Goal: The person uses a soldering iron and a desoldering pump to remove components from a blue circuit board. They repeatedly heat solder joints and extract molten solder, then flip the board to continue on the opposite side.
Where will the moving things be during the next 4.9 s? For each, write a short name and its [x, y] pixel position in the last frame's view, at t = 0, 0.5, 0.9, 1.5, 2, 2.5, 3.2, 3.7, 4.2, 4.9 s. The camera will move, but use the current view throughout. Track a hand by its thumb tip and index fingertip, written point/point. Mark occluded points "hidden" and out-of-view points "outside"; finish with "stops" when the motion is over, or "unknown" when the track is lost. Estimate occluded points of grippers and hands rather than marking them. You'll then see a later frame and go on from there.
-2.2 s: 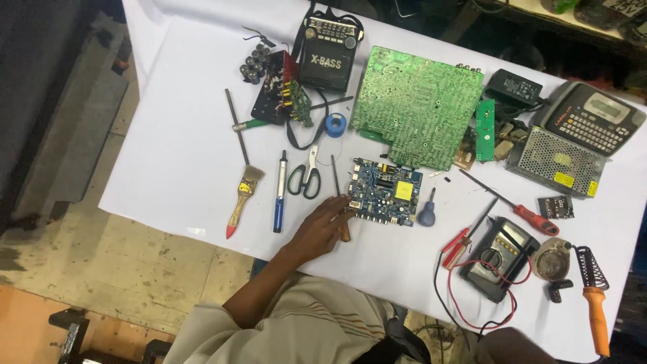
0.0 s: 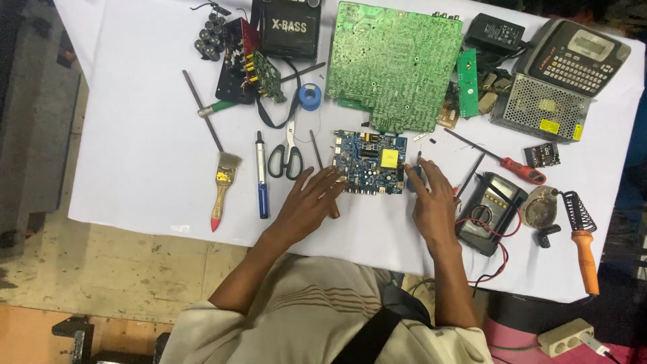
stubby blue-handled screwdriver: [418, 172] [418, 172] [447, 171] [388, 153] [386, 153] [376, 155] [374, 158] [374, 158] [376, 158] [379, 160]
amber-handled screwdriver: [325, 177] [325, 177] [340, 196] [346, 167] [345, 168] [343, 165] [351, 158] [358, 156] [372, 158] [377, 160]
left hand: [331, 200]/[346, 181] [325, 207]/[341, 202] [341, 195]/[346, 183] [344, 170]/[335, 163] [343, 176]/[335, 168] [342, 170]/[332, 160] [339, 169]/[324, 148] [342, 159]/[333, 142] [357, 153]/[353, 146] [361, 154]/[363, 145]
right hand: [425, 191]/[408, 167] [420, 188]/[402, 178] [436, 176]/[456, 161] [380, 157]/[396, 141] [379, 158]/[393, 143] [369, 161]/[383, 143] [369, 166]/[381, 145] [368, 165]/[380, 147] [370, 165]/[384, 147] [372, 167]/[386, 147]

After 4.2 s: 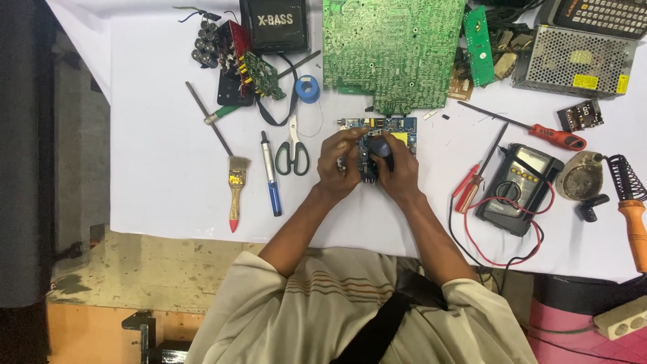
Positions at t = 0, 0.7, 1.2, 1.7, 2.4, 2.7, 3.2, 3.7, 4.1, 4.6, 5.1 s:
stubby blue-handled screwdriver: [378, 147] [382, 148] [385, 150] [391, 148] [389, 147] [390, 146] [386, 148] [381, 145] [375, 142] [378, 132] [380, 127]
amber-handled screwdriver: [345, 159] [346, 161] [349, 162] [350, 164] [355, 171] [356, 172] [354, 170] [347, 172] [345, 170] [346, 164] [348, 161]
left hand: [351, 146]/[342, 141] [356, 147]/[353, 139] [357, 155]/[353, 148] [355, 158]/[352, 154] [363, 162]/[361, 160] [363, 163]/[360, 163] [360, 161]/[355, 159] [353, 161]/[347, 162] [348, 161]/[343, 160] [352, 154]/[346, 154] [356, 148]/[349, 146]
right hand: [374, 155]/[385, 135] [376, 157]/[387, 134] [379, 155]/[389, 139] [384, 154]/[395, 136] [383, 153]/[394, 136] [385, 152]/[395, 131] [380, 153]/[386, 136] [377, 149]/[384, 131] [373, 149]/[378, 129] [375, 137]/[376, 116] [380, 133]/[382, 110]

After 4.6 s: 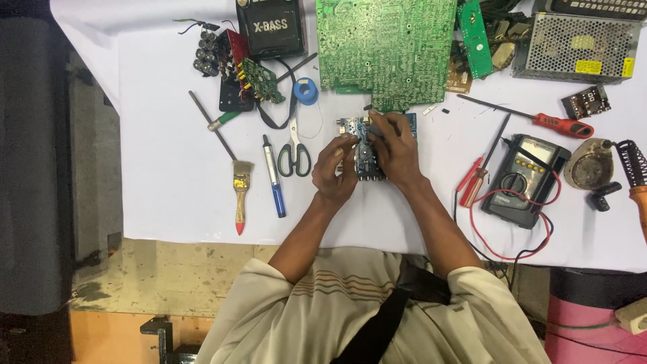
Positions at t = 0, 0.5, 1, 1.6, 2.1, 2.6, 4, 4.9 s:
stubby blue-handled screwdriver: [375, 128] [377, 124] [379, 127] [371, 128] [376, 125] [374, 123] [371, 127] [362, 132]
right hand: [373, 134]/[371, 113] [377, 130]/[377, 107] [375, 132]/[376, 110] [374, 133]/[374, 115] [375, 133]/[376, 112] [375, 131]/[374, 109] [372, 133]/[369, 112] [367, 141]/[358, 118]

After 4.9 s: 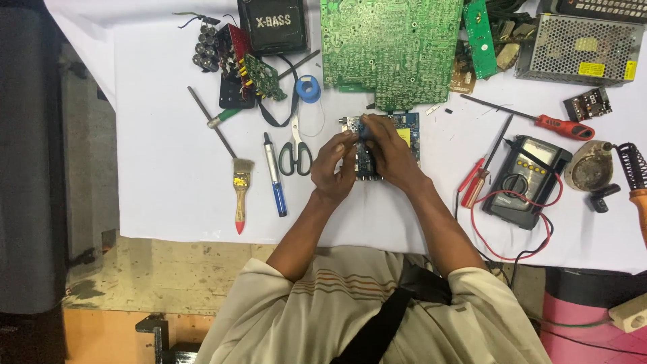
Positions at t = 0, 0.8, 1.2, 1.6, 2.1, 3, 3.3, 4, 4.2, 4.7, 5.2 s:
stubby blue-handled screwdriver: [365, 131] [369, 133] [369, 134] [368, 134] [367, 137] [371, 134] [375, 136] [410, 149] stops
amber-handled screwdriver: [342, 162] [339, 164] [339, 166] [340, 165] [341, 166] [343, 168] [347, 168] [361, 173] stops
left hand: [350, 147]/[342, 145] [348, 152]/[340, 151] [348, 154]/[339, 153] [348, 155]/[340, 155] [350, 155]/[342, 153] [352, 157]/[343, 159] [353, 158]/[344, 160] [366, 166]/[358, 168] [367, 166]/[357, 167] [370, 167]/[362, 168] [370, 168]/[363, 170]
right hand: [370, 140]/[362, 117] [372, 139]/[366, 119] [369, 140]/[364, 120] [367, 142]/[364, 122] [367, 144]/[361, 126] [368, 143]/[365, 123] [374, 142]/[374, 121] [403, 154]/[409, 136] [404, 155]/[413, 140] [401, 161]/[409, 137] [403, 157]/[414, 141]

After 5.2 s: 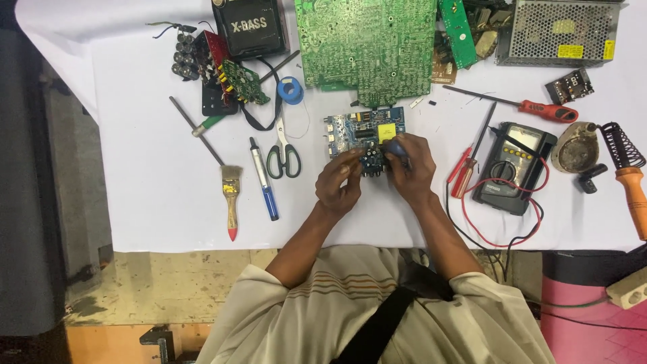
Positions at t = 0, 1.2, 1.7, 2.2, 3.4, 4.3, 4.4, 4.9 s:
stubby blue-handled screwdriver: [393, 148] [390, 153] [384, 152] [372, 156] [372, 145] [369, 146] [368, 148] [374, 145]
right hand: [388, 152]/[398, 135] [387, 154]/[390, 138] [379, 154]/[389, 137] [370, 158]/[374, 141] [372, 153]/[376, 134] [372, 149]/[372, 134] [370, 150]/[370, 137] [373, 147]/[377, 132]

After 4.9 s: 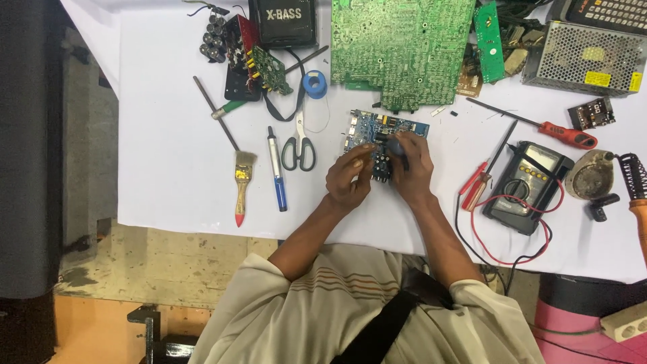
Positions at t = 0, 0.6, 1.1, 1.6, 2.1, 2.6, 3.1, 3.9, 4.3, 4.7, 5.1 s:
stubby blue-handled screwdriver: [393, 147] [413, 150] [407, 151] [405, 151] [409, 152] [405, 154] [404, 138] [425, 128] [418, 122] stops
amber-handled screwdriver: [359, 172] [360, 170] [365, 174] [366, 177] [365, 185] [371, 187] [372, 173] [365, 163] [381, 145] [383, 142] [385, 139]
left hand: [368, 160]/[361, 164] [368, 164]/[361, 164] [377, 165]/[371, 164] [377, 168]/[370, 167] [371, 176]/[363, 179] [383, 177]/[378, 184] [385, 167]/[380, 170] [373, 160]/[368, 159] [398, 135]/[400, 128] [396, 132]/[396, 124] [396, 131]/[397, 120]
right hand: [392, 149]/[399, 134] [404, 151]/[423, 132] [402, 158]/[412, 132] [400, 156]/[409, 137] [402, 155]/[417, 139] [400, 157]/[410, 141] [399, 143]/[409, 122] [418, 132]/[436, 112] [413, 127]/[423, 105] stops

